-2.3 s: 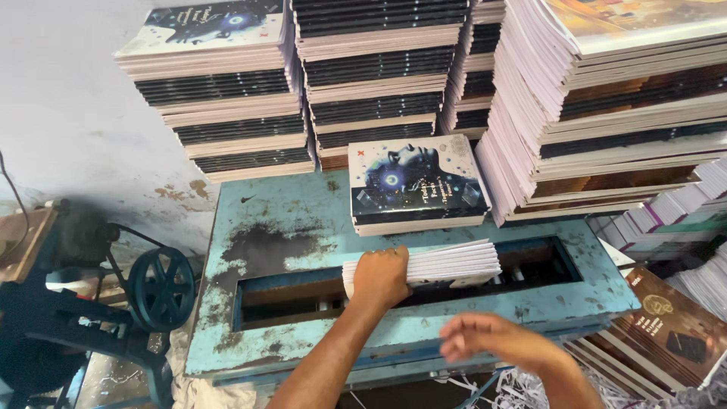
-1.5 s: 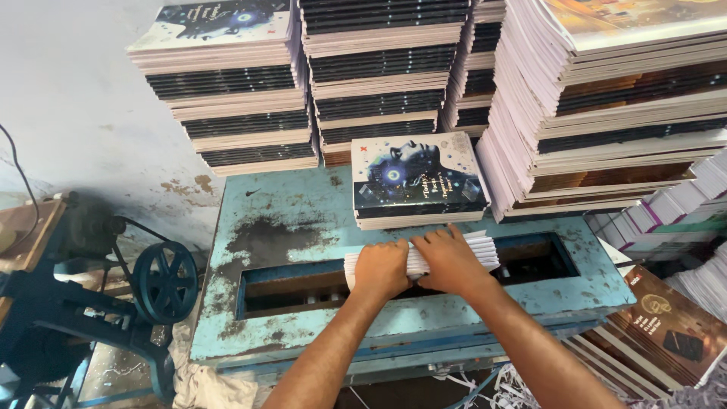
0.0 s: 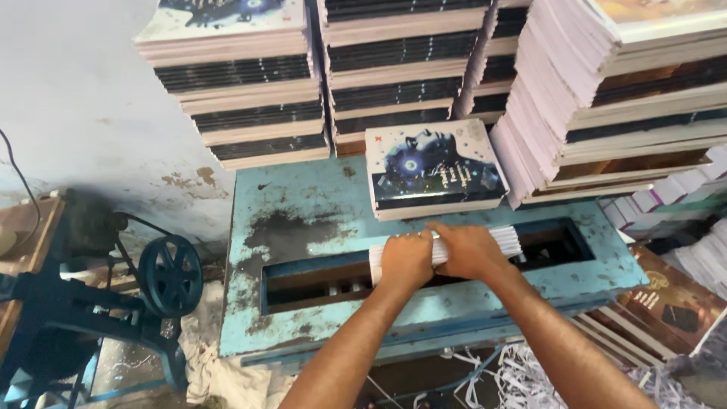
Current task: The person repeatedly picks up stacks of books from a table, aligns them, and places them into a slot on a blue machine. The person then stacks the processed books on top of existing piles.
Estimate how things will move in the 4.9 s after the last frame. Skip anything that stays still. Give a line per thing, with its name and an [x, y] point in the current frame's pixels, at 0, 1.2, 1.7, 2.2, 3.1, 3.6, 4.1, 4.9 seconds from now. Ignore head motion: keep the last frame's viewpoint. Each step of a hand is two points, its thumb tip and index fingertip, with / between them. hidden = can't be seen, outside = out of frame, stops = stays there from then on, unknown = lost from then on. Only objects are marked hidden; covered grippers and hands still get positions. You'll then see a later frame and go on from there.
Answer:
left hand: [426, 262]/[425, 243] [431, 267]/[429, 247] [434, 266]/[429, 246] [439, 270]/[430, 248] [435, 266]/[429, 247] [433, 271]/[431, 250] [419, 273]/[414, 249] [423, 281]/[413, 250]
right hand: [435, 268]/[431, 226] [438, 274]/[447, 247] [439, 275]/[444, 246] [443, 275]/[448, 247] [443, 273]/[448, 247] [441, 275]/[450, 250] [441, 276]/[442, 247] [443, 276]/[443, 245]

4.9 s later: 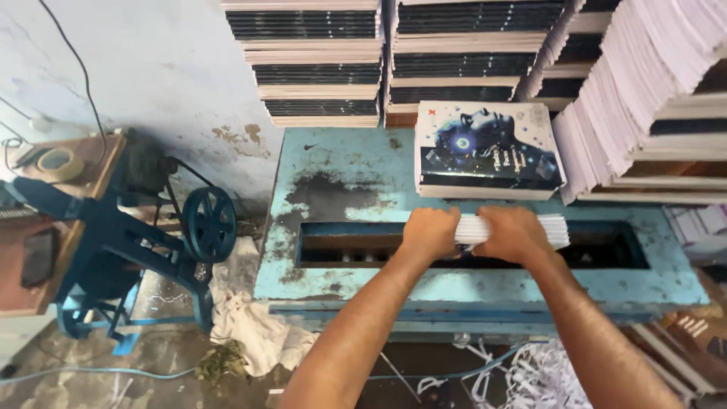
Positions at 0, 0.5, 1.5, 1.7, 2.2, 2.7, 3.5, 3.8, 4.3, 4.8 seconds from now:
bundle of notebooks with blue face cover: [486, 232] [484, 229] [481, 229] [481, 229] [481, 230] [483, 230] [482, 230] [479, 230] [474, 229] [470, 189]
left hand: [455, 254]/[449, 222] [457, 250]/[451, 222] [456, 250]/[450, 221] [456, 249]/[451, 221] [457, 251]/[450, 223] [457, 252]/[451, 223] [457, 251]/[451, 224] [454, 254]/[448, 224] [456, 267]/[444, 218] [368, 198]/[391, 200]
right hand: [477, 251]/[481, 221] [475, 250]/[483, 224] [476, 249]/[482, 222] [474, 249]/[480, 220] [475, 251]/[483, 224] [474, 252]/[482, 224] [475, 252]/[482, 225] [480, 250]/[473, 216] [487, 243]/[462, 219] [510, 215]/[511, 178]

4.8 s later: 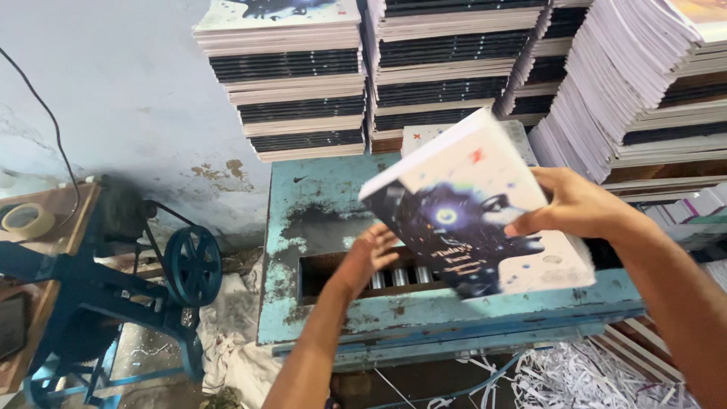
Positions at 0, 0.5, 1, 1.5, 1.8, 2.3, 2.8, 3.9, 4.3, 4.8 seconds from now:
bundle of notebooks with blue face cover: [477, 210] [478, 226] [490, 159] [486, 149] [479, 155] [478, 149] stops
bundle of notebooks with blue face cover: [279, 19] [279, 19] [279, 19] [279, 19] [279, 19] [279, 19] [279, 19] [281, 18] [267, 11] outside
left hand: [369, 224]/[389, 222] [407, 233]/[414, 240] [359, 212]/[372, 221] [328, 222]/[340, 230] [328, 226]/[339, 234] [272, 163]/[283, 170] [214, 67]/[211, 52] [196, 34]/[204, 31] [217, 34]/[210, 19] [213, 79]/[213, 66]
right hand: [514, 231]/[508, 193] [509, 240]/[499, 223] [503, 172]/[501, 171] [487, 157]/[486, 160] [481, 163]/[483, 168] [479, 195]/[489, 217] [340, 126]/[355, 135] [295, 56]/[282, 17] [292, 52]/[273, 10] [284, 26]/outside

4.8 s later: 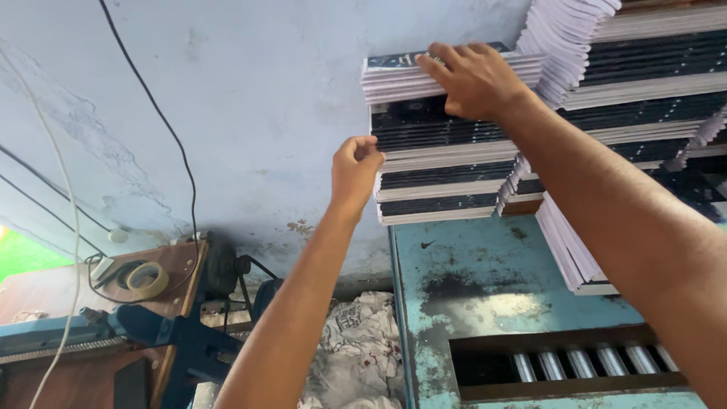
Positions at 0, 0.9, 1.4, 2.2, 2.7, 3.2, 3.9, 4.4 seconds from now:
bundle of notebooks with blue face cover: [449, 74] [425, 113] [425, 136] [464, 276] [474, 284] [464, 284] [471, 283] [549, 324]
left hand: [382, 156]/[377, 141] [392, 124]/[416, 141] [401, 159]/[403, 160] [482, 277]/[474, 257] [496, 291]/[489, 254] [498, 299]/[485, 242] [474, 300]/[468, 231] [548, 326]/[543, 312]
right hand: [449, 101]/[421, 54] [418, 140]/[412, 116] [424, 205]/[417, 170] [478, 300]/[500, 321] [529, 291]/[543, 259] [518, 286]/[508, 267] [525, 285]/[511, 261] [606, 328]/[586, 295]

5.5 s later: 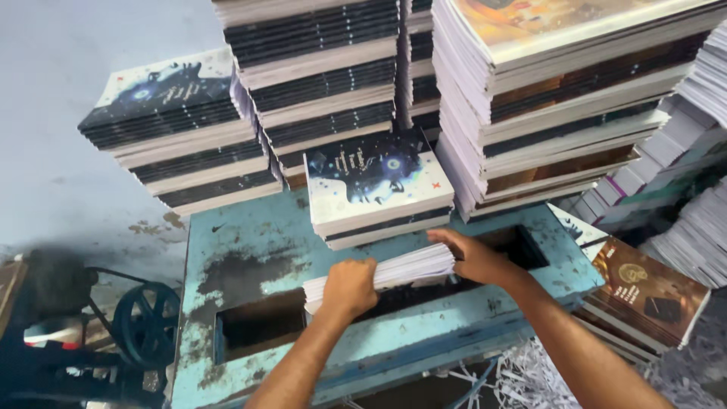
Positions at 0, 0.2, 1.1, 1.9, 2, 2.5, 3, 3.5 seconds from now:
bundle of notebooks with blue face cover: [381, 281] [394, 276] [403, 271] stops
left hand: [367, 284]/[367, 273] [379, 279]/[379, 270] [389, 273]/[391, 264] [386, 272]/[387, 261] [386, 271]/[388, 262] [387, 272]/[388, 260] [388, 277]/[389, 265] [388, 280]/[390, 269]
right hand: [453, 266]/[430, 234] [464, 268]/[438, 233] [469, 270]/[470, 238] [443, 367]/[444, 369] [428, 372]/[429, 370] [424, 372]/[422, 359] [427, 367]/[421, 363] [399, 408]/[394, 403]

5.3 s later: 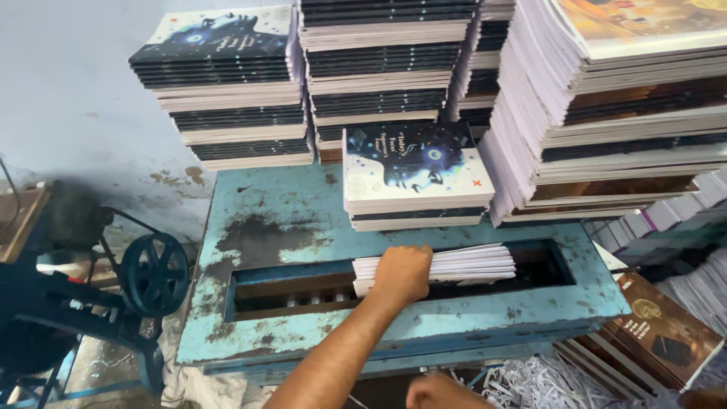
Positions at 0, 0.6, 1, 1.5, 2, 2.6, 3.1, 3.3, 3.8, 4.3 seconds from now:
left hand: [417, 276]/[421, 264] [418, 275]/[421, 265] [424, 280]/[424, 252] [420, 289]/[402, 260] [420, 288]/[403, 259] [421, 288]/[403, 257] [421, 287]/[403, 258] [421, 287]/[404, 258] [421, 288]/[404, 264] [423, 286]/[405, 267]
right hand: outside [446, 293]/[436, 246] [436, 286]/[440, 256] [438, 289]/[429, 241] [435, 289]/[438, 256] [437, 289]/[438, 253] [438, 288]/[438, 252] [437, 289]/[438, 253] [436, 288]/[440, 259] [427, 295]/[439, 262]

